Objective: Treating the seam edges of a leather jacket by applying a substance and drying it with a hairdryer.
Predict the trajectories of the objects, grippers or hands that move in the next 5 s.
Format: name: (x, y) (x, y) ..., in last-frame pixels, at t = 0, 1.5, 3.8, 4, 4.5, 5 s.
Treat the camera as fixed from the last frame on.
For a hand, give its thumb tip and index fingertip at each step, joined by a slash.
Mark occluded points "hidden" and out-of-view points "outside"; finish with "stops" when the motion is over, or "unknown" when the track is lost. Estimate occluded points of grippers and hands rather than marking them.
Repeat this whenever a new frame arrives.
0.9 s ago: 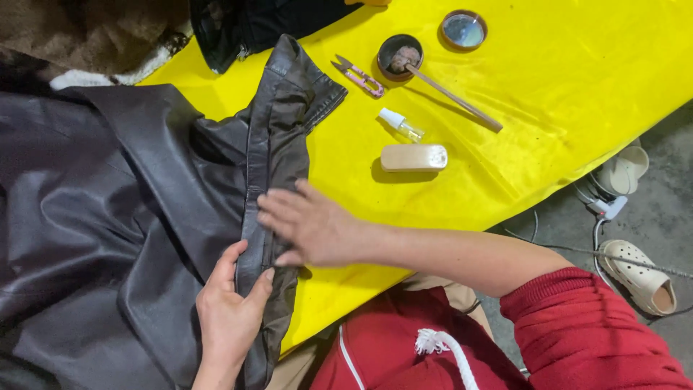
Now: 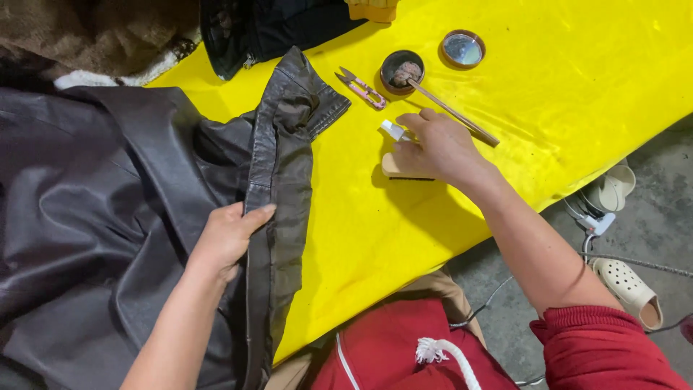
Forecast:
dark leather jacket: (149, 233) (132, 236) (125, 251) (125, 251) (125, 251) (161, 247)
beige rectangular sponge brush: (412, 165) (371, 154) (389, 165) stops
blue hairdryer: hidden hidden hidden (31, 311) (359, 195) (378, 193)
right hand: (400, 149)/(398, 119) (361, 167)/(341, 142) (297, 245)/(300, 231) outside/(252, 339) (319, 298)/(298, 252) (358, 294)/(339, 238)

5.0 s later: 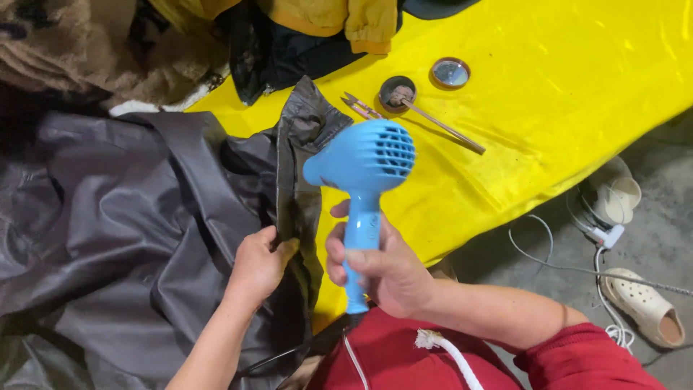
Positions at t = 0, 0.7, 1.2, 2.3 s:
dark leather jacket: (189, 236) (178, 233) stops
blue hairdryer: (364, 179) (352, 215) (350, 222) (329, 221)
left hand: (292, 240)/(276, 253) (295, 254)/(287, 242) (262, 239)/(271, 243) (262, 257)/(252, 252)
right hand: (346, 256)/(335, 219) (357, 300)/(347, 266) (368, 304)/(356, 277) (343, 293)/(340, 268)

